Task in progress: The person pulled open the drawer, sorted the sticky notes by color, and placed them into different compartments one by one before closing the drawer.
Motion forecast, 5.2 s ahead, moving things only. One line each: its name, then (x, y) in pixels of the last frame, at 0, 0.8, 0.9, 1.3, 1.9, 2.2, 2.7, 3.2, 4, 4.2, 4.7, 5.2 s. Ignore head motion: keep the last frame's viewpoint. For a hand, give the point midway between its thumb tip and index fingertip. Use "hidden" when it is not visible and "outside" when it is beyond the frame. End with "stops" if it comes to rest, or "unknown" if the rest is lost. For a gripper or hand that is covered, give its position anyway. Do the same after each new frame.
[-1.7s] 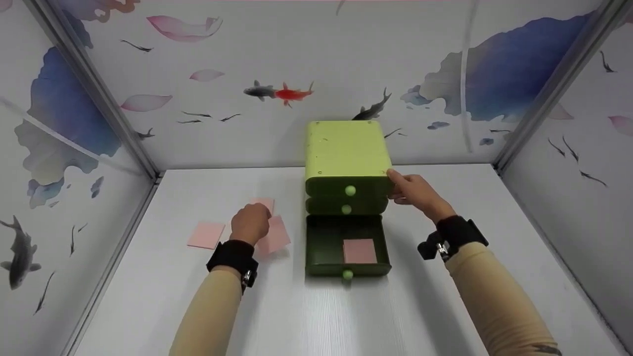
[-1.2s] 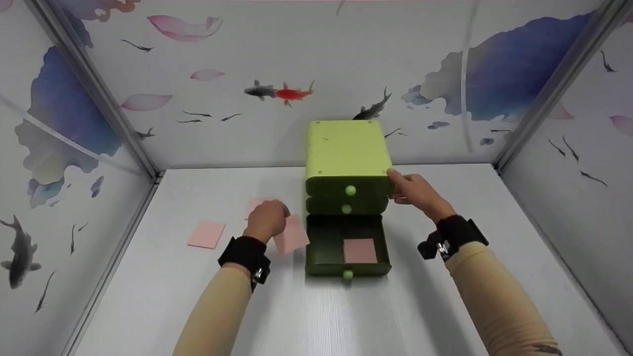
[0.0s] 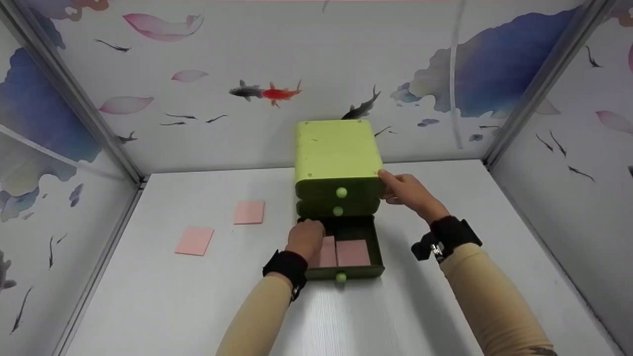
pink sticky note pad: (249, 212) (249, 212) (249, 212) (249, 212) (249, 212) (249, 212) (249, 212) (256, 227) (261, 238) (262, 239) (262, 247) (263, 248)
left hand: (324, 239) (324, 243) (327, 244) (330, 239) (276, 225) (262, 226) (260, 229) (263, 238) (268, 244) stops

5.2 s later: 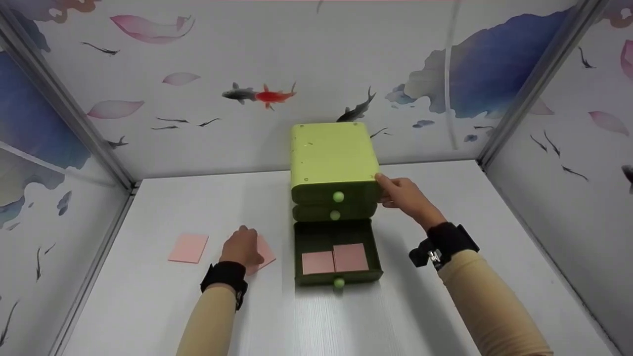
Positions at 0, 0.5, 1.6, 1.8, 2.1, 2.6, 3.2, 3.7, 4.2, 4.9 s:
pink sticky note pad: (259, 254) (256, 255) (288, 243) (301, 246) (313, 249) (318, 257) stops
left hand: (265, 251) (262, 237) (300, 224) (311, 226) (322, 231) (327, 241) (326, 245) (326, 245) (326, 239) (270, 236)

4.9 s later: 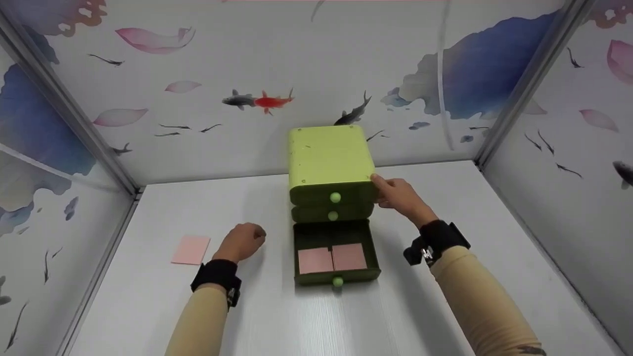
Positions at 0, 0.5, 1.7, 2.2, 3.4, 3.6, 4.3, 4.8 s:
pink sticky note pad: (191, 249) (191, 249) (215, 249) (217, 252) (225, 257) (230, 258) (264, 246) (309, 251)
left hand: (270, 238) (225, 248) (224, 247) (223, 254) (226, 248) (229, 244) (272, 228) (319, 233)

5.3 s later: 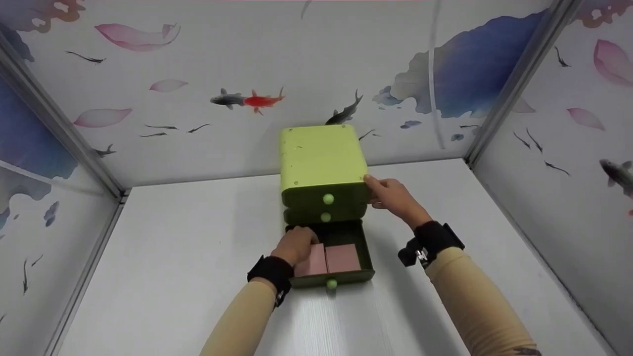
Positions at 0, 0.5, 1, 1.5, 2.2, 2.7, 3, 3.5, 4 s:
green drawer with round knob: (329, 257) (329, 257) (329, 257) (329, 257) (329, 257) (329, 257) (329, 255) (327, 242) hidden
left hand: (318, 244) (318, 241) (312, 237) (278, 208) (294, 188) stops
right hand: (369, 185) (369, 184) (369, 184) (379, 195) (341, 292) (339, 293) (340, 286) (334, 269) unknown

